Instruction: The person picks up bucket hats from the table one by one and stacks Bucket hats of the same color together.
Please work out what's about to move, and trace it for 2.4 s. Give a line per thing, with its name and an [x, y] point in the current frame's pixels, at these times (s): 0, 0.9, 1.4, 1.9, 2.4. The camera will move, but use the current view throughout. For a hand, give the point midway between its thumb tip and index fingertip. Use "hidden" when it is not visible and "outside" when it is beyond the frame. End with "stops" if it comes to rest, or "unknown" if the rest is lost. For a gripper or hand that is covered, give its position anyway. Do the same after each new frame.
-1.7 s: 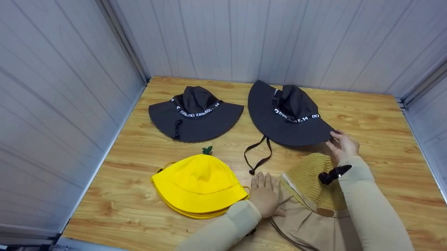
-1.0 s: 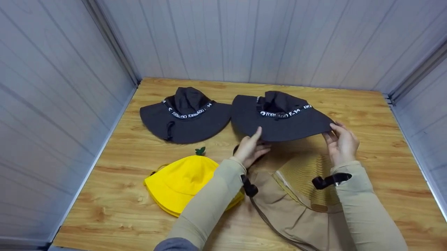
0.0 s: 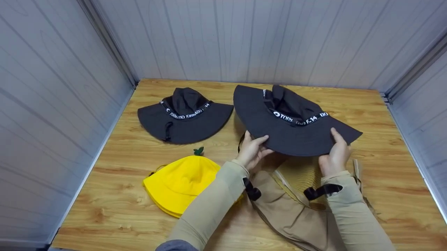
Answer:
black bucket hat with white lettering: [293, 122] [282, 123] [270, 126] [261, 131] [258, 133]
left hand: [260, 129] [251, 131] [233, 133] [225, 140] [217, 135]

